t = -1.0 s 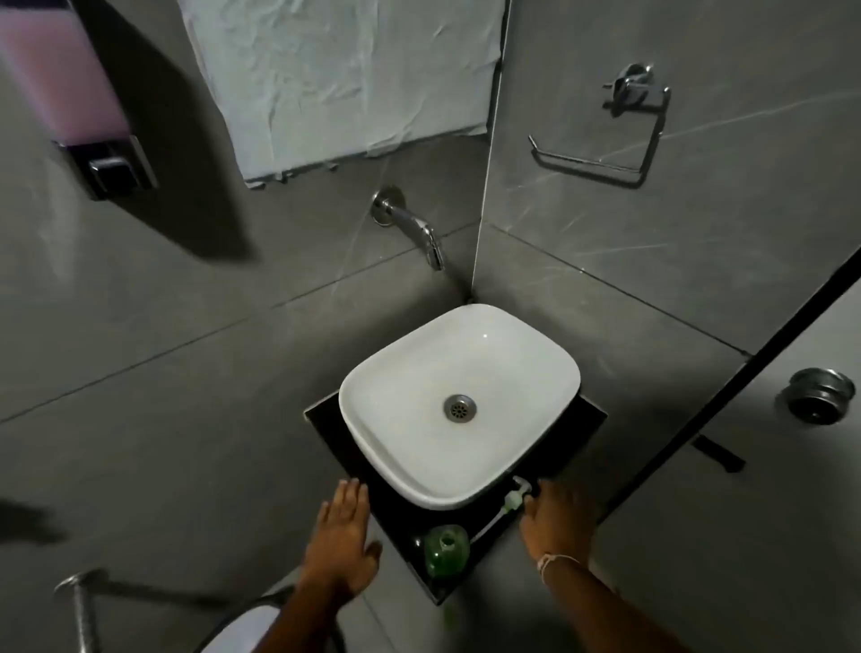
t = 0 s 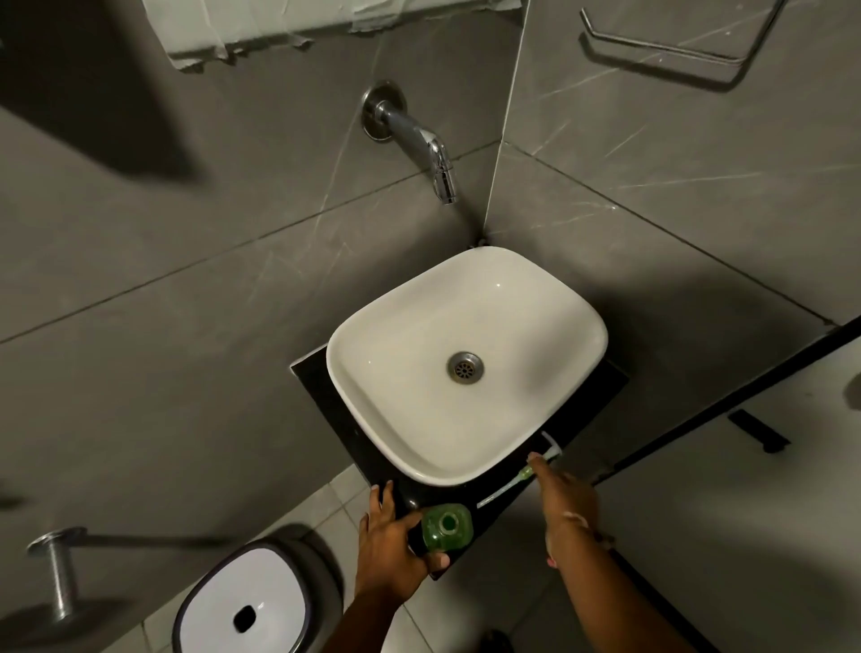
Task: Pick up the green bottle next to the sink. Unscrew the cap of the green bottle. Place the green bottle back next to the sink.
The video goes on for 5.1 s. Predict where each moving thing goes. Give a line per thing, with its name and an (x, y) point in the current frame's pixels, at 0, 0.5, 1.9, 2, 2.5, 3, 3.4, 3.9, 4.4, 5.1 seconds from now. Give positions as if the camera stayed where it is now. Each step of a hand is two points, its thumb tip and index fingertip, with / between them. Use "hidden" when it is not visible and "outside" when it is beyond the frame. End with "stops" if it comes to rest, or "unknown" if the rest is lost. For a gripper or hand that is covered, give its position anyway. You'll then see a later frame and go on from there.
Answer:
white pump cap with dip tube: (537, 464) (467, 500) (451, 521) stops
left hand: (449, 562)/(437, 513) (446, 559)/(435, 507) (438, 557)/(429, 514) (439, 557)/(428, 516) (436, 555)/(426, 516) (429, 552)/(428, 513) (433, 555)/(428, 510) (441, 554)/(429, 510) (441, 554)/(428, 509) (428, 553)/(428, 509)
right hand: (530, 454)/(529, 480) (458, 516)/(474, 507) (429, 541)/(442, 507) (423, 538)/(450, 525) (428, 541)/(459, 529) (416, 543)/(442, 505) (422, 543)/(452, 516) (432, 539)/(441, 502) (443, 540)/(448, 511) (415, 534)/(457, 522)

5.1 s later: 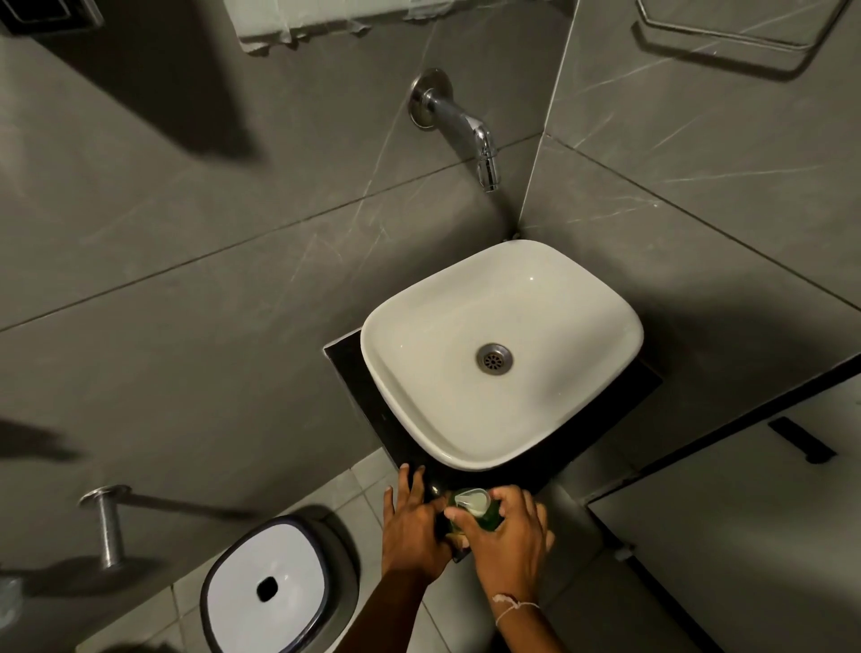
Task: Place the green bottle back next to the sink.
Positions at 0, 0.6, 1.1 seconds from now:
right hand: (442, 512)/(483, 504) (445, 508)/(478, 499) (471, 530)/(473, 475)

